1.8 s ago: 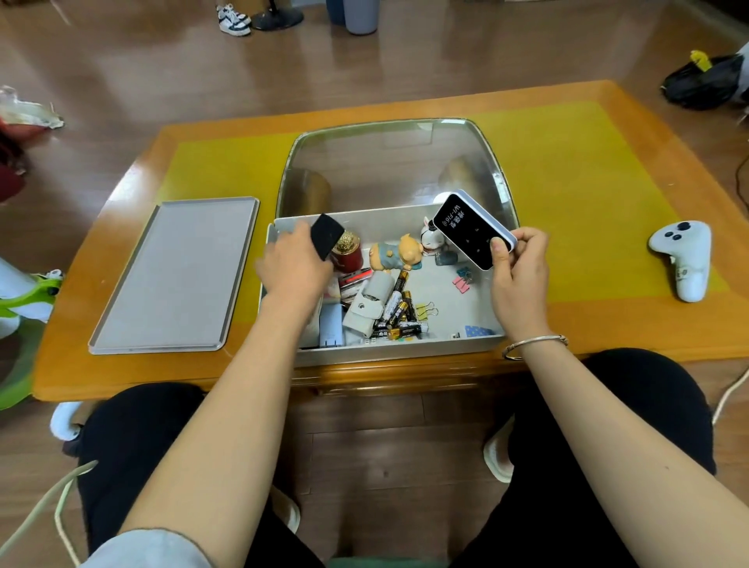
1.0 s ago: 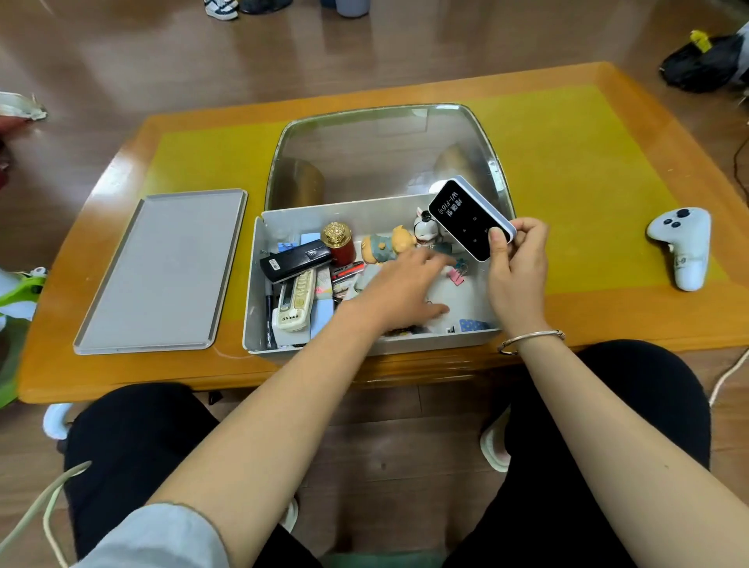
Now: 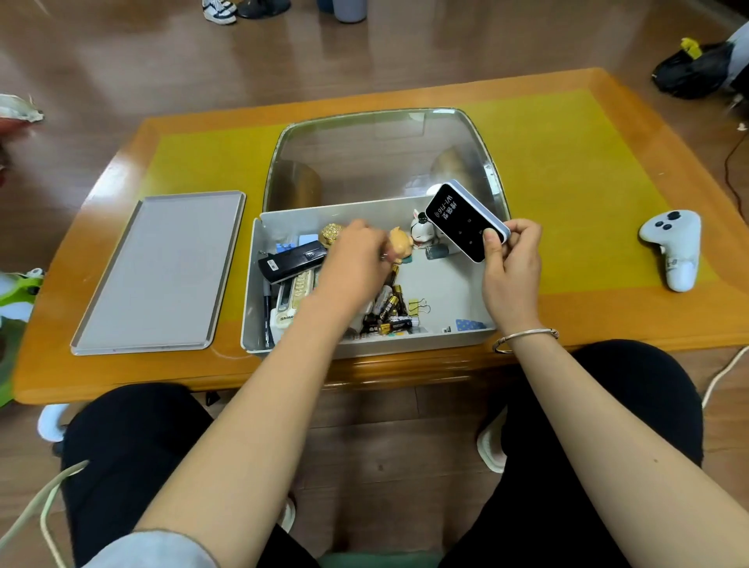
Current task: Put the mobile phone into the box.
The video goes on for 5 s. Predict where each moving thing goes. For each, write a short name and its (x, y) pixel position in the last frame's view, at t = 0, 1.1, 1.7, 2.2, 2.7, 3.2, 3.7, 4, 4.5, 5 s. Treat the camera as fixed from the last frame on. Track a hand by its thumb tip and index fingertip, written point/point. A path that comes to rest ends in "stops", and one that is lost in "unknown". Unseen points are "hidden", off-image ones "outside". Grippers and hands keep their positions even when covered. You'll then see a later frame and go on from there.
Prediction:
black phone-like device with white rim: (466, 220) (466, 222) (468, 220) (468, 221) (467, 220) (450, 241) (421, 252) (429, 266) (441, 244) (433, 280)
small blue patterned packet: (470, 326) (470, 326) (470, 326) (460, 322) (348, 250) (342, 261) (336, 271) stops
pink binder clip: (385, 256) (336, 275) hidden hidden hidden hidden hidden hidden hidden hidden
left hand: (380, 257)/(387, 256) (403, 294)/(416, 299) (450, 315)/(443, 293) (454, 323)/(436, 317) (356, 252)/(337, 255) (396, 239)/(385, 209) (395, 244)/(395, 249) (408, 258)/(410, 255) (437, 310)/(426, 297) (419, 317)/(408, 297)
right hand: (490, 231)/(500, 229) (491, 231)/(500, 231) (492, 231)/(502, 230) (493, 231)/(502, 230) (492, 231)/(502, 230) (480, 234)/(482, 227) (422, 282)/(435, 224) (426, 291)/(426, 242) (432, 270)/(445, 224) (438, 293)/(421, 258)

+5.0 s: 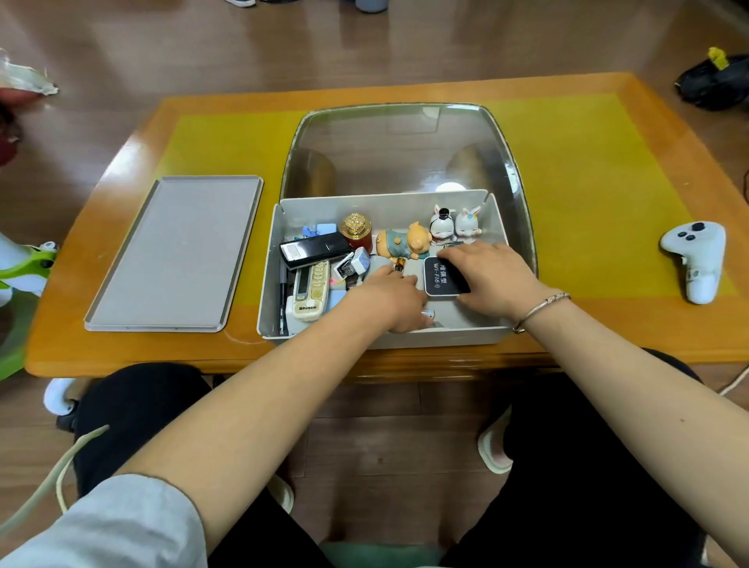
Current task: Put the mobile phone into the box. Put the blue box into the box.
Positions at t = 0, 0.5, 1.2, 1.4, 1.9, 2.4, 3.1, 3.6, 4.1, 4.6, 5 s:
black phone-like device with white rim: (452, 276) (447, 279) (447, 267) (447, 267) (444, 267) (442, 266) (437, 268) (448, 266) stops
light blue box-shaped charger: (336, 299) (336, 299) (336, 299) (336, 299) (336, 299) (336, 299) (336, 299) (336, 299) (315, 307) (333, 280) (406, 276)
left hand: (434, 313)/(424, 292) (431, 313)/(419, 291) (437, 312)/(435, 273) (437, 311)/(435, 272) (416, 279)/(414, 264) (319, 271)/(315, 238) (268, 290)/(251, 241) (278, 284)/(257, 232) (267, 279)/(255, 235) (270, 283)/(255, 236) (304, 262)/(303, 237)
right hand: (455, 290)/(439, 254) (460, 284)/(447, 270) (457, 272)/(451, 264) (457, 276)/(453, 265) (433, 283)/(453, 263) (424, 282)/(445, 258) (454, 272)/(450, 249) (336, 320)/(315, 308) (337, 311)/(317, 316) (338, 291)/(335, 262) (403, 272)/(409, 228)

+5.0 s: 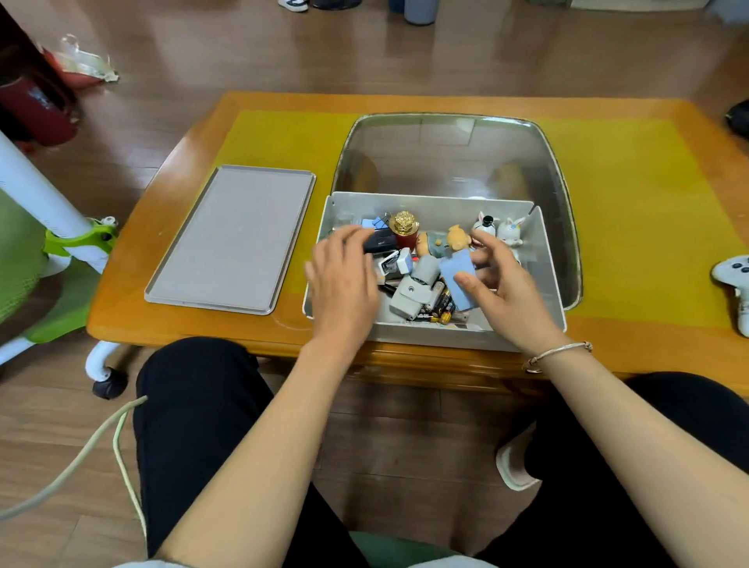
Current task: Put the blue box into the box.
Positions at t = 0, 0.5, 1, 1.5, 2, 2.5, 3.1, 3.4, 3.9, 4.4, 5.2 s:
light blue box-shaped charger: (460, 279) (447, 275) (449, 268) (450, 270) (448, 266) (451, 267) (440, 259) (442, 270) (493, 268) (519, 261) (511, 303)
left hand: (365, 256)/(365, 231) (455, 286)/(447, 263) (436, 279)/(430, 243) (440, 279)/(443, 243) (430, 271)/(424, 242) (441, 285)/(435, 241) (433, 260)/(437, 255) (452, 269)/(442, 264) (452, 270)/(442, 250) (482, 327)/(492, 325) (450, 308)/(468, 330)
right hand: (458, 274)/(467, 232) (441, 295)/(449, 260) (440, 289)/(451, 260) (446, 292)/(454, 264) (450, 284)/(455, 253) (461, 269)/(465, 253) (433, 293)/(460, 230) (436, 294)/(454, 243) (485, 294)/(503, 245) (503, 285)/(534, 237) (507, 323)/(502, 274)

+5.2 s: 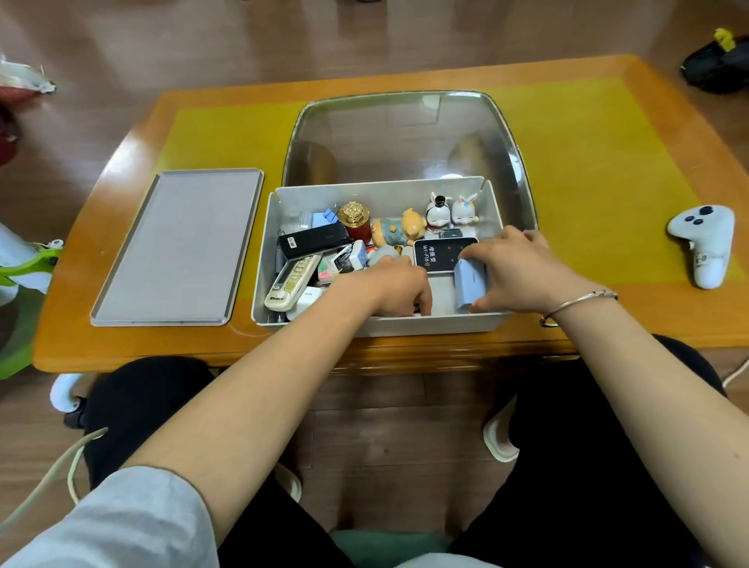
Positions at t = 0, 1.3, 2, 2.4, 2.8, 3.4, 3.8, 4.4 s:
slim glossy black device: (314, 240) (314, 240) (314, 240) (314, 240) (314, 240) (302, 267) (313, 270) (313, 270)
light blue box-shaped charger: (469, 283) (484, 295) (482, 295) (470, 302) stops
light blue box-shaped charger: (323, 219) (323, 219) (323, 219) (323, 219) (323, 219) (323, 219) (323, 227) (322, 236)
left hand: (410, 296)/(431, 315) (491, 339)/(472, 264) (466, 321)/(479, 289) (444, 304)/(441, 289) (283, 253)/(282, 233) (271, 231)/(274, 224) (276, 264)/(270, 223) (277, 262)/(274, 225)
right hand: (466, 304)/(458, 254) (498, 245)/(501, 228) (498, 247)/(503, 230) (472, 244)/(486, 211) (392, 243)/(381, 226) (327, 219)/(312, 231) (337, 228)/(324, 213) (338, 230)/(320, 221)

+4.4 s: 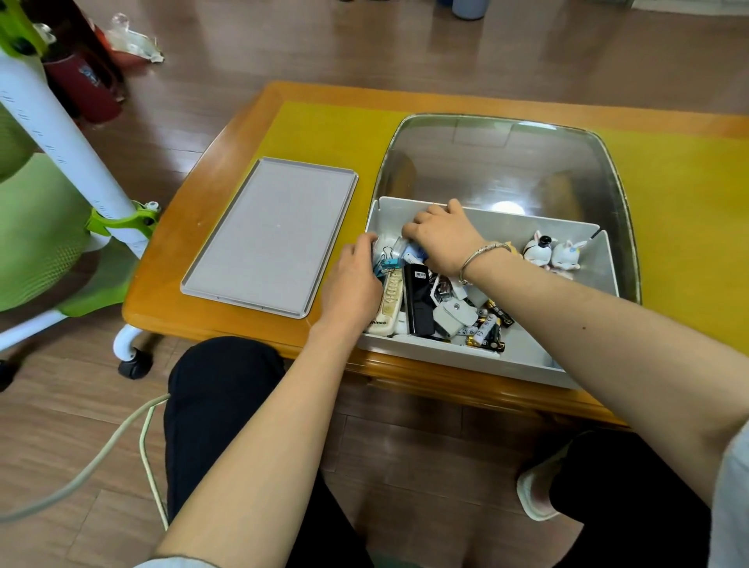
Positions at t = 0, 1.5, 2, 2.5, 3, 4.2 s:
light blue box-shaped charger: (410, 251) (533, 272) (566, 286) (565, 289) (557, 283) (532, 303)
left hand: (367, 270)/(371, 233) (449, 265)/(452, 251) (513, 347)/(514, 344) (475, 314)/(480, 315) (500, 302)/(493, 302) (520, 310)/(525, 269)
right hand: (429, 249)/(412, 236) (530, 282)/(538, 256) (573, 284)/(577, 265) (572, 286)/(574, 268) (553, 294)/(574, 272) (508, 324)/(533, 295)

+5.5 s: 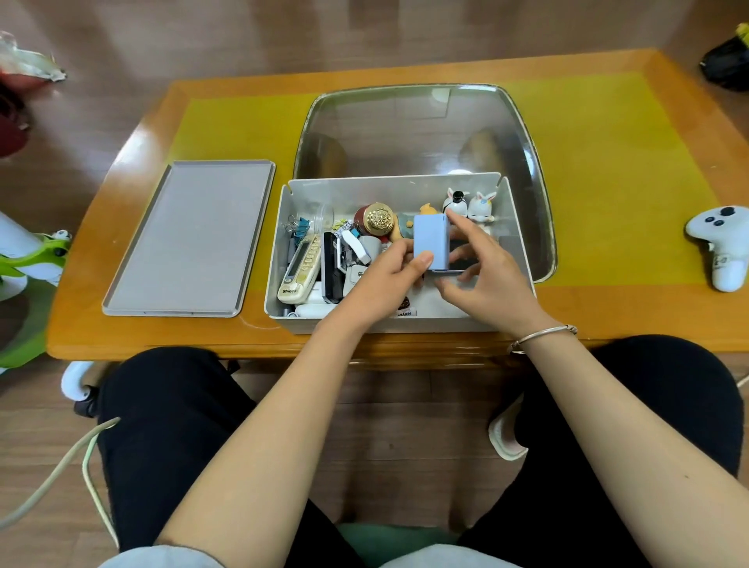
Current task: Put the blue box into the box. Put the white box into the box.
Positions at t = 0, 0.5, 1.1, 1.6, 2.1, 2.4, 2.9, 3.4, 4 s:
light blue box-shaped charger: (431, 241) (431, 266) (467, 289) (479, 291) (477, 294) (478, 295) (470, 294) stops
cream remote control: (300, 269) (300, 269) (300, 269) (300, 269) (300, 269) (300, 269) (300, 269) (311, 263) (311, 259)
left hand: (427, 252)/(430, 248) (434, 261)/(426, 252) (457, 288)/(458, 257) (467, 320)/(467, 293) (461, 311)/(467, 296) (468, 315)/(468, 299) (458, 319)/(450, 292) (305, 275)/(301, 249) (306, 287)/(296, 255)
right hand: (433, 278)/(445, 208) (447, 282)/(453, 221) (523, 266)/(497, 248) (524, 264)/(499, 242) (492, 269)/(463, 269) (498, 270)/(471, 268) (485, 262)/(460, 248) (399, 280)/(390, 268) (332, 288)/(321, 266)

